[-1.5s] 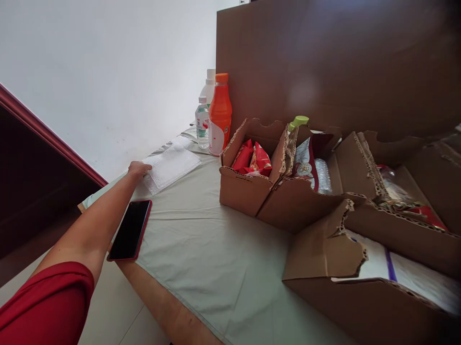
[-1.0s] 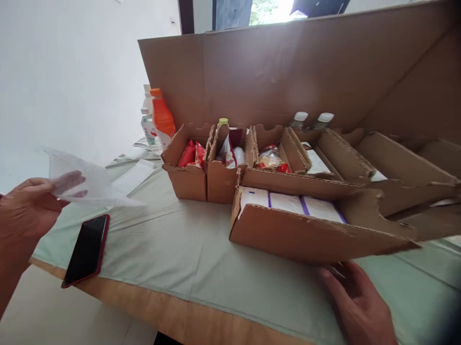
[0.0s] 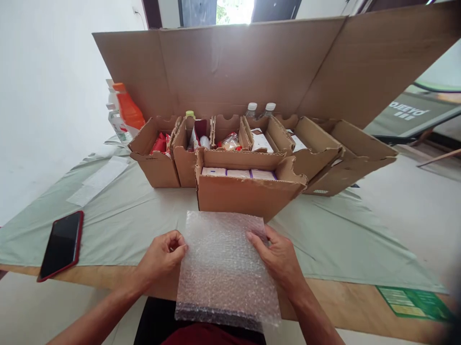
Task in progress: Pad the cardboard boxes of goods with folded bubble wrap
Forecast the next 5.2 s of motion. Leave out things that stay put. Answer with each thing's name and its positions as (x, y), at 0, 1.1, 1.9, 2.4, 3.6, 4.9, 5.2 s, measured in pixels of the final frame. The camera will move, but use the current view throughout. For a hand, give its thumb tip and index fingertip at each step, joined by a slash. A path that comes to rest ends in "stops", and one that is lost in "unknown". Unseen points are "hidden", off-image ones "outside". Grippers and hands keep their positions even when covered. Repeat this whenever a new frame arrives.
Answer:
bubble wrap sheet: (225, 268) (221, 277) (232, 272) (230, 269) (232, 269) (273, 140) (248, 173)
left hand: (187, 247)/(181, 252) (200, 270)/(212, 256) (189, 284)/(197, 281) (196, 254)/(194, 260) (201, 249)/(203, 230) (210, 169)/(221, 152) (218, 160)/(220, 168)
right hand: (251, 235)/(249, 234) (250, 267)/(238, 257) (278, 296)/(269, 284) (269, 270)/(272, 249) (263, 253)/(260, 236) (323, 174)/(318, 146) (285, 163)/(281, 171)

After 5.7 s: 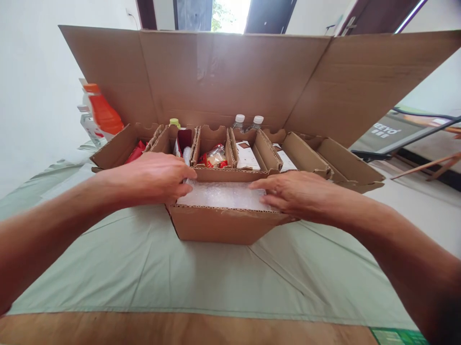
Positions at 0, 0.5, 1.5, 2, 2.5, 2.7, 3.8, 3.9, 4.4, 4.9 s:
bubble wrap sheet: (225, 195) (226, 196) (213, 206) (116, 256) (67, 247) (51, 239) (92, 147) stops
cardboard box of white and purple packs: (225, 213) (225, 213) (203, 228) (84, 275) (48, 265) (40, 249) (92, 166) stops

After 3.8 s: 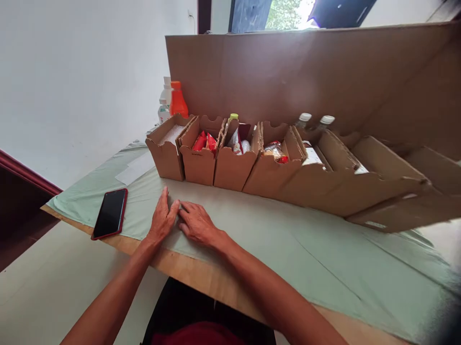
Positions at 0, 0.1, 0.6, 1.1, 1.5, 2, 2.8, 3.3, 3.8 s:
left hand: (178, 202)/(169, 187) (178, 211)/(173, 196) (180, 212)/(177, 205) stops
right hand: (182, 222)/(177, 212) (200, 230)/(195, 220) (258, 253)/(255, 236) stops

